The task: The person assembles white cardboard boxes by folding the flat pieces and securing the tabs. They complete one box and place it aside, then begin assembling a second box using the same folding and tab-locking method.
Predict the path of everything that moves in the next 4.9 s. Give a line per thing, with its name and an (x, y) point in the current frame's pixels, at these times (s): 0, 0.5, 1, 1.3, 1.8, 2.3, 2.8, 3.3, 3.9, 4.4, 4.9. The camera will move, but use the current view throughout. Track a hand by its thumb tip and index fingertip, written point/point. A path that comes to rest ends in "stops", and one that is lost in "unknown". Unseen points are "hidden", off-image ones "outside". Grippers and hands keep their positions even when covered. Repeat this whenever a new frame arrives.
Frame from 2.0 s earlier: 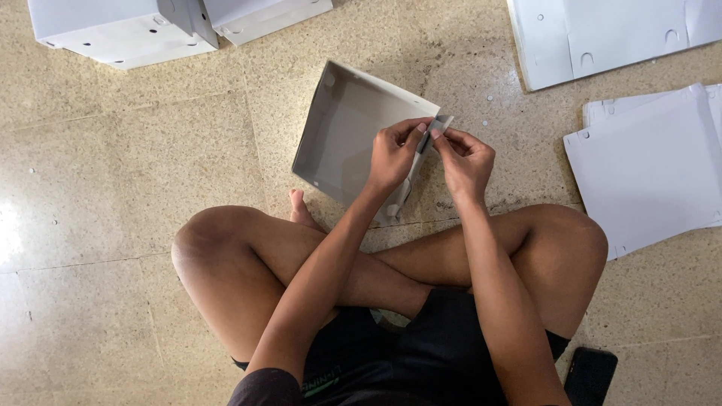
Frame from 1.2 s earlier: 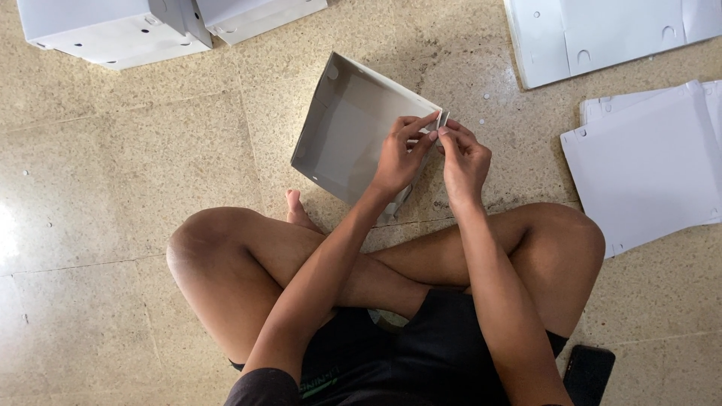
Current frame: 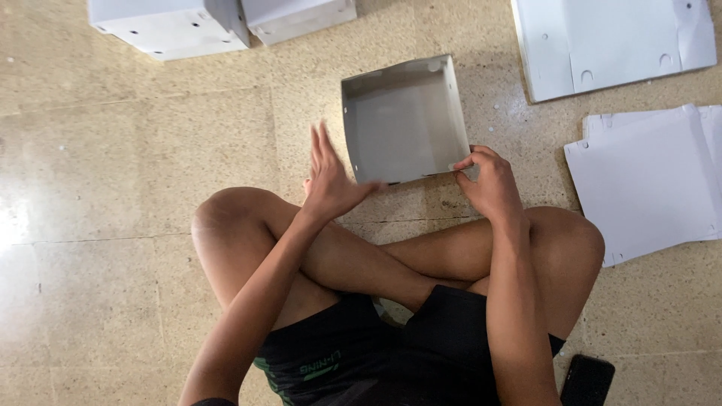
deep white cardboard box: (404, 122) (405, 118) (402, 111) (401, 113) (371, 98) (227, 131) (218, 130) stops
white cardboard lid sheet: (640, 186) (640, 186) (640, 186) (640, 186) (640, 186) (640, 186) (640, 186) (635, 193) (678, 175) (450, 153) (393, 126)
left hand: (385, 184)/(327, 123) (371, 182)/(356, 147) (377, 171)/(351, 146) (370, 166)/(353, 146) (341, 134)/(296, 110) (315, 125)/(274, 100) (376, 153)/(373, 129) (401, 168)/(404, 150) (399, 163)/(401, 147) (358, 114)/(360, 111) (320, 106)/(327, 121)
right hand: (457, 172)/(458, 170) (441, 171)/(451, 157) (423, 168)/(449, 138) (427, 161)/(443, 141) (389, 163)/(392, 156) (300, 168)/(308, 156) (465, 163)/(483, 148) (555, 184)/(591, 174) outside (541, 142)/(531, 148) (465, 136)/(474, 122)

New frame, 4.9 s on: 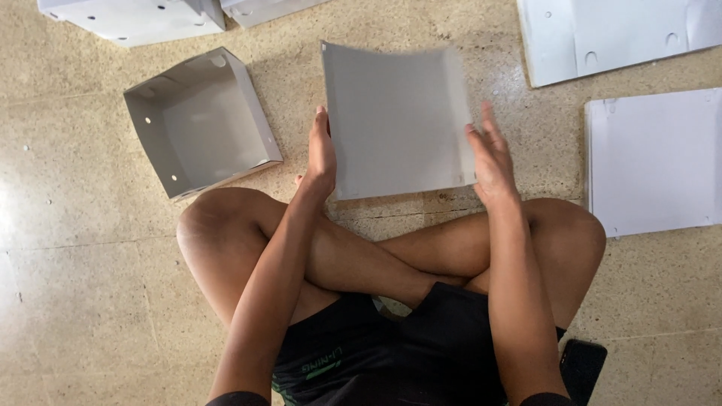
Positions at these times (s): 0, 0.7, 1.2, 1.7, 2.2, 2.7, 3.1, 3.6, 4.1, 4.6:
white cardboard lid sheet: (399, 122) (402, 129) (412, 116) (422, 120) (417, 130) (414, 128) (412, 118) (421, 110) (427, 111) (412, 105)
left hand: (320, 103)/(326, 116) (351, 122)/(360, 134) (345, 133)/(340, 114) (363, 194)/(364, 146) (365, 190)/(354, 146) (368, 189)/(354, 144) (366, 177)/(351, 141) (370, 184)/(371, 150) (380, 173)/(374, 168) (364, 169)/(364, 160)
right hand: (474, 128)/(483, 113) (456, 137)/(454, 136) (470, 126)/(478, 118) (470, 139)/(471, 129) (451, 199)/(461, 149) (442, 200)/(460, 143) (448, 183)/(451, 158) (460, 167)/(456, 158) (475, 160)/(470, 154) (463, 160)/(462, 144)

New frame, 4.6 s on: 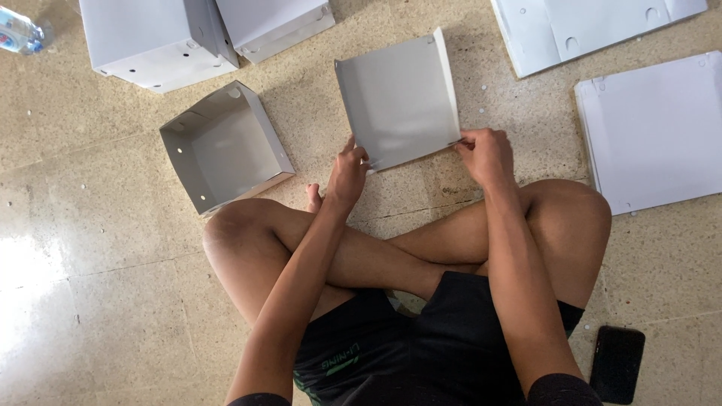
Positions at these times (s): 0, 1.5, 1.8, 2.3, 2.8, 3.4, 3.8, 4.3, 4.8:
white cardboard lid sheet: (399, 100) (394, 100) (395, 118) (365, 104) (360, 99) (355, 99) (350, 104) (356, 126) (365, 140)
left hand: (368, 168)/(367, 159) (374, 168)/(377, 157) (394, 189)/(393, 185) (405, 157)/(409, 145) (406, 148)/(409, 137) (400, 147)/(400, 141) (399, 152)/(401, 144) (399, 179)/(403, 170) (437, 106)/(423, 114)
right hand: (459, 149)/(457, 134) (451, 141)/(467, 118) (437, 148)/(474, 118) (417, 147)/(416, 141) (414, 145)/(416, 129) (406, 149)/(410, 126) (405, 159)/(403, 142) (402, 151)/(410, 151) (428, 127)/(432, 116)

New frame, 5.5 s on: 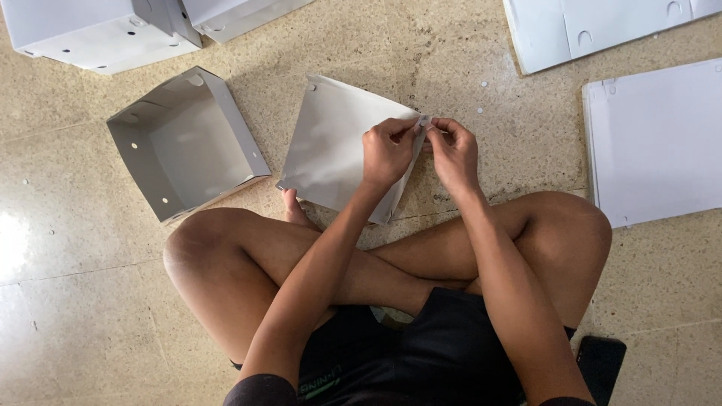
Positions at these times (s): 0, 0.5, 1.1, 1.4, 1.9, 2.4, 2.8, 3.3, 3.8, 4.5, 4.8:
white cardboard lid sheet: (350, 148) (351, 144) (351, 146) (348, 147) (349, 152) (367, 121) (374, 111) (385, 99) (389, 115) (389, 168) (391, 169)
left hand: (418, 127)/(419, 119) (424, 123)/(424, 120) (416, 119)/(422, 115) (419, 124)/(422, 118) (426, 142)/(426, 134) (428, 165)/(429, 164) (355, 196)/(310, 136) (348, 163)/(339, 141) (324, 158)/(294, 112) (328, 142)/(333, 123) (334, 130)/(338, 136)
right hand: (427, 126)/(425, 125) (432, 122)/(428, 120) (425, 125)/(425, 122) (423, 130)/(429, 126) (440, 143)/(427, 133) (438, 138)/(435, 131) (431, 149)/(435, 137) (425, 160)/(436, 138) (443, 135)/(471, 120) (438, 138)/(444, 114) (444, 135)/(440, 109)

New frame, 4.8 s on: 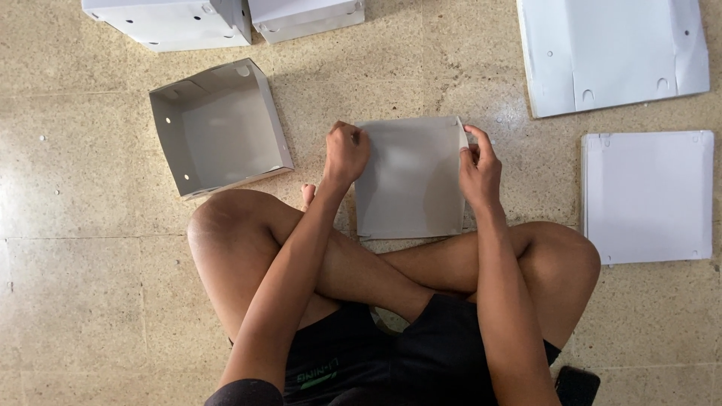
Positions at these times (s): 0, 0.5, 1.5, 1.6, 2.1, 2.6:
white cardboard lid sheet: (411, 177) (410, 178) (372, 134) (370, 145) (371, 138) (366, 133)
left hand: (362, 135)/(364, 141) (362, 134)/(368, 119) (415, 172)/(417, 141) (423, 192)/(426, 160) (410, 190)/(425, 170) (415, 184)/(416, 171)
right hand: (465, 151)/(464, 129) (471, 138)/(462, 125) (440, 155)/(447, 157) (437, 160)/(441, 163) (432, 170)/(433, 170) (422, 180)/(424, 172)

